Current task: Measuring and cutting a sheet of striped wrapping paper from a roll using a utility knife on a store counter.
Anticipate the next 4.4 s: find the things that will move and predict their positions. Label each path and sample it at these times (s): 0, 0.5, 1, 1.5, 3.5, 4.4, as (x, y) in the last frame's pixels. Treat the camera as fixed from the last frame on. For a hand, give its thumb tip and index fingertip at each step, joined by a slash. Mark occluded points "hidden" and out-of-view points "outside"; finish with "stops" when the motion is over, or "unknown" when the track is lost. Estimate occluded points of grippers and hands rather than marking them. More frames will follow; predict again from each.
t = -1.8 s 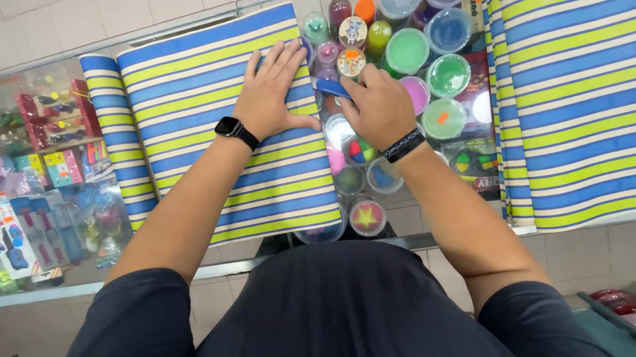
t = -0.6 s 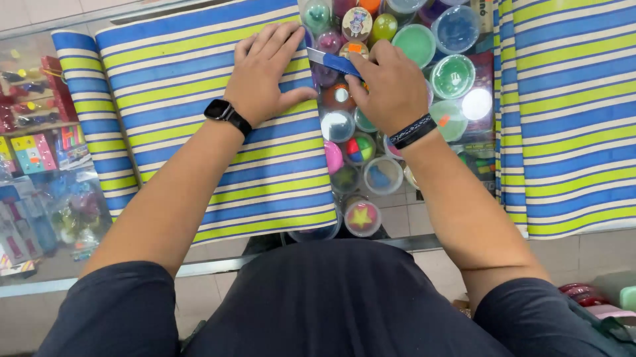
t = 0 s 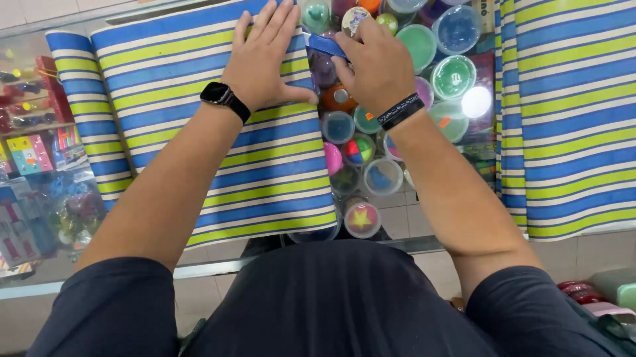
blue utility knife: (327, 46) (325, 33) (321, 26) (321, 16) hidden (375, 87)
folded striped wrapping paper sheet: (215, 120) (214, 118) (214, 118) (214, 114) (213, 118) (221, 133)
left hand: (320, 100)/(299, 8) (321, 101)/(297, 4) (320, 100)/(295, 3) (320, 102)/(294, 3) (320, 102)/(293, 0) (238, 119)/(225, 90)
right hand: (335, 55)/(339, 35) (335, 43)/(340, 24) (331, 35)/(336, 19) (332, 28)/(337, 7) unknown

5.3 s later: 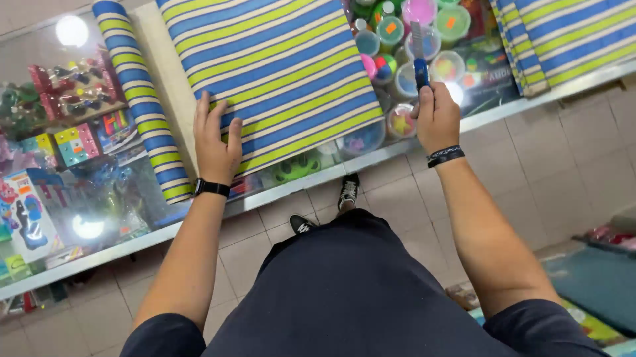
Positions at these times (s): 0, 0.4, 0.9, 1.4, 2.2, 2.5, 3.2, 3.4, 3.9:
blue utility knife: (420, 67) (402, 161) (391, 167) (389, 158) (398, 145) (399, 144) (396, 137) (391, 143) (389, 156)
folded striped wrapping paper sheet: (273, 69) (277, 93) (284, 94) (292, 101) (298, 109) (289, 112) (301, 123) (317, 126) (336, 116)
left hand: (238, 118)/(227, 101) (240, 123)/(237, 106) (248, 127)/(241, 110) (277, 146)/(262, 128) (293, 150)/(297, 129) (264, 160)/(261, 138) (292, 154)/(284, 166) (312, 151)/(307, 162) (331, 125)/(321, 137)
right hand: (426, 88)/(419, 90) (395, 177)/(403, 166) (389, 181)/(397, 166) (391, 171)/(393, 158) (399, 159)/(400, 141) (401, 156)/(401, 137) (404, 151)/(401, 130) (401, 155)/(399, 136) (402, 169)/(400, 149)

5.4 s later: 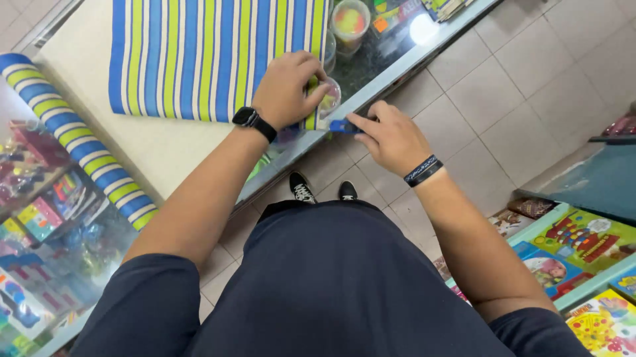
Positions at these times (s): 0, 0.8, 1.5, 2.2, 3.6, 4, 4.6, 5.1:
blue utility knife: (343, 126) (334, 128) (335, 133) (340, 136) (326, 144) (323, 143) (319, 139) (356, 109)
folded striped wrapping paper sheet: (217, 45) (205, 30) (213, 31) (226, 51) (211, 45) (212, 45) (215, 36) (222, 36)
left hand: (327, 85)/(319, 84) (331, 93)/(329, 47) (329, 85)/(330, 47) (331, 85)/(332, 49) (331, 83)/(331, 45) (333, 82)/(332, 45) (176, 44)/(143, 21) (181, 96)/(146, 76)
right hand: (360, 135)/(349, 116) (343, 140)/(337, 123) (344, 142)/(337, 126) (350, 147)/(343, 129) (332, 155)/(330, 138) (329, 155)/(329, 137) (324, 149)/(326, 132) (364, 118)/(362, 102)

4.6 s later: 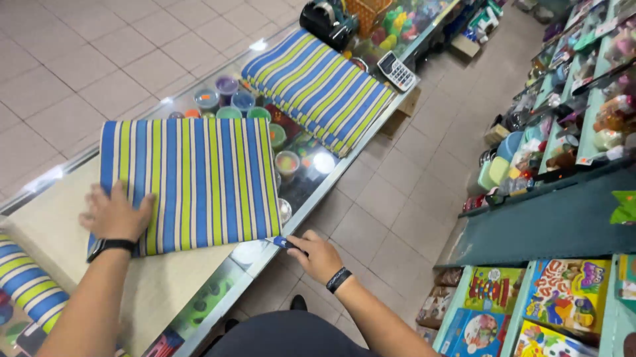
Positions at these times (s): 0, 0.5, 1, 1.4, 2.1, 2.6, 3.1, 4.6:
blue utility knife: (284, 243) (305, 217) (317, 199) (317, 200) (315, 203) (314, 207) (308, 209) (297, 220)
folded striped wrapping paper sheet: (187, 184) (197, 183) (208, 184) (212, 186) (216, 186) (217, 187) (218, 193) (211, 190)
left hand: (156, 194)/(125, 181) (160, 233)/(123, 222) (240, 227)/(217, 210) (303, 186)/(285, 161) (304, 185)/(286, 159) (304, 185)/(286, 160) (303, 185)/(286, 160) (298, 184)/(283, 160)
right hand: (290, 249)/(288, 237) (313, 222)/(308, 212) (326, 201)/(318, 195) (324, 204)/(318, 195) (323, 208)/(319, 199) (322, 212)/(319, 203) (318, 214)/(315, 206) (304, 224)/(301, 214)

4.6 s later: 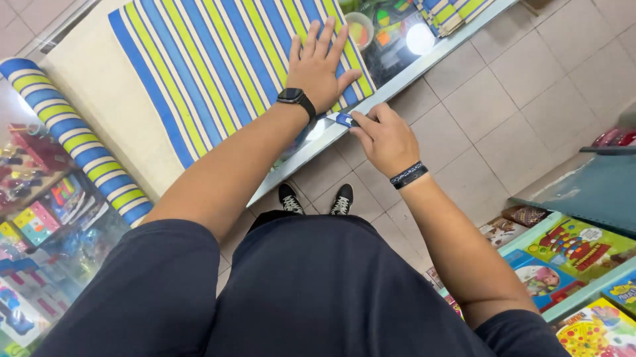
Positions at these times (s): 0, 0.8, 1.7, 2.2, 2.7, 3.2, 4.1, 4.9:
blue utility knife: (347, 120) (342, 120) (333, 130) (323, 128) (320, 133) (312, 133) (306, 137) (337, 115)
folded striped wrapping paper sheet: (243, 58) (233, 52) (228, 51) (230, 54) (227, 55) (228, 53) (219, 42) (227, 44)
left hand: (361, 69)/(348, 25) (311, 119)/(332, 107) (307, 119)/(328, 101) (308, 119)/(330, 100) (307, 117)/(329, 98) (308, 116)/(329, 98) (302, 109)/(318, 103) (169, 105)/(164, 85)
right hand: (355, 128)/(354, 113) (349, 128)/(349, 115) (338, 138)/(340, 124) (328, 138)/(330, 125) (325, 143)/(326, 129) (318, 143)/(320, 130) (311, 146)/(313, 130) (337, 122)/(341, 107)

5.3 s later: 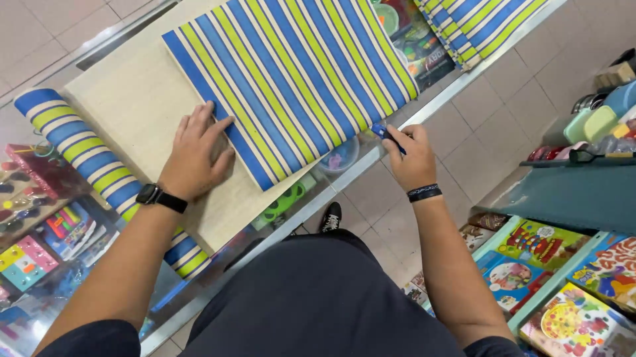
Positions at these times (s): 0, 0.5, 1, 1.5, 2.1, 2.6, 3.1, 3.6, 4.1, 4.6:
blue utility knife: (386, 135) (377, 146) (381, 144) (389, 130) (390, 174) (322, 202) stops
folded striped wrapping paper sheet: (290, 79) (294, 82) (299, 79) (290, 81) (292, 83) (298, 82) (309, 83) (314, 83) (315, 84) (305, 89)
left hand: (233, 154)/(231, 120) (260, 181)/(251, 125) (251, 153)/(233, 145) (268, 157)/(270, 163) (275, 137)/(288, 160) (293, 127)/(305, 150) (300, 139)/(308, 159) (313, 157)/(314, 165) (311, 153)/(314, 159) (306, 152)/(307, 155)
right hand: (386, 142)/(389, 129) (378, 151)/(380, 138) (380, 149)/(382, 137) (389, 136)/(393, 124) (384, 189)/(399, 186) (323, 217)/(324, 198) (321, 213)/(331, 193) (315, 210)/(329, 193) stops

